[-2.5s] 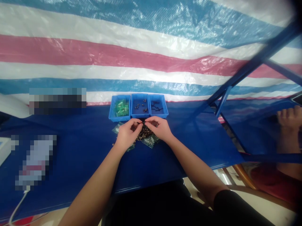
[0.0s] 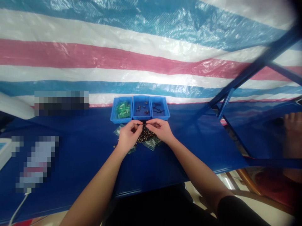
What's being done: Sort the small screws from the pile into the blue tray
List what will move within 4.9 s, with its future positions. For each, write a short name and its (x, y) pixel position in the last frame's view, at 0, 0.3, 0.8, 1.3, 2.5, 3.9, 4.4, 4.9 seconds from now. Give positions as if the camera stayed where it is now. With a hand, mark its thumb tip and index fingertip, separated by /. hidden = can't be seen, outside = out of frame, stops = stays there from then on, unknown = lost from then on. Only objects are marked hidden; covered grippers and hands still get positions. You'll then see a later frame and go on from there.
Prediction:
small black screw: (144, 124) (145, 123) (144, 123) (145, 124) (145, 123) (145, 123) (156, 114) hidden
left hand: (142, 126)/(142, 124) (142, 126)/(142, 125) (142, 127)/(142, 125) (142, 126)/(142, 125) (143, 126)/(142, 124) (142, 127)/(142, 125) (124, 119)/(123, 118) (125, 120)/(124, 117)
right hand: (147, 127)/(147, 123) (147, 126)/(146, 123) (147, 127)/(147, 123) (148, 127)/(147, 123) (147, 127)/(147, 123) (147, 127)/(147, 123) (158, 117)/(158, 114) (161, 122)/(159, 121)

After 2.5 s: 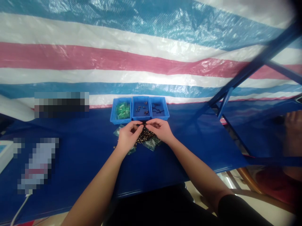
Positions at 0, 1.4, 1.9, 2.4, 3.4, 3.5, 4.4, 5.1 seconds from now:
small black screw: (144, 124) (144, 124) (156, 114) hidden hidden hidden hidden hidden
left hand: (142, 127)/(142, 124) (142, 127)/(142, 125) (123, 119)/(123, 119) (125, 120)/(123, 117) (146, 131)/(148, 125) (146, 132)/(148, 127) (142, 128)/(143, 124) (142, 128)/(142, 126)
right hand: (147, 127)/(147, 124) (147, 127)/(147, 124) (157, 117)/(157, 114) (161, 122)/(159, 121) (152, 127)/(151, 128) (150, 128)/(150, 129) (148, 126)/(149, 124) (147, 127)/(147, 124)

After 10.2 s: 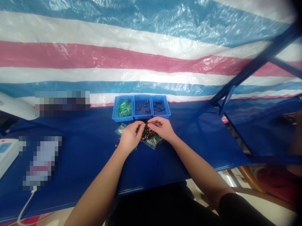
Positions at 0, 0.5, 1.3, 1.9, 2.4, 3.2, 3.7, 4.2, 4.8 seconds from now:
small black screw: (146, 122) (147, 123) (148, 123) (147, 122) (146, 122) (160, 111) hidden hidden hidden
right hand: (149, 126)/(148, 123) (148, 127)/(147, 124) (149, 125)/(148, 124) (150, 124)/(149, 122) (149, 125)/(149, 123) (162, 113)/(161, 112) (164, 116)/(163, 115) (165, 124)/(163, 123) (166, 125)/(165, 125)

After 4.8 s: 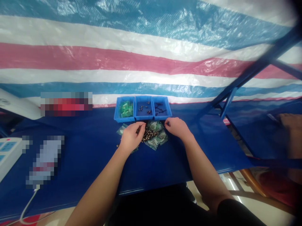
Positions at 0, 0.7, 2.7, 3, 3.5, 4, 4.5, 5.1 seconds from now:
right hand: (167, 126)/(166, 126) (150, 128)/(150, 127) unknown

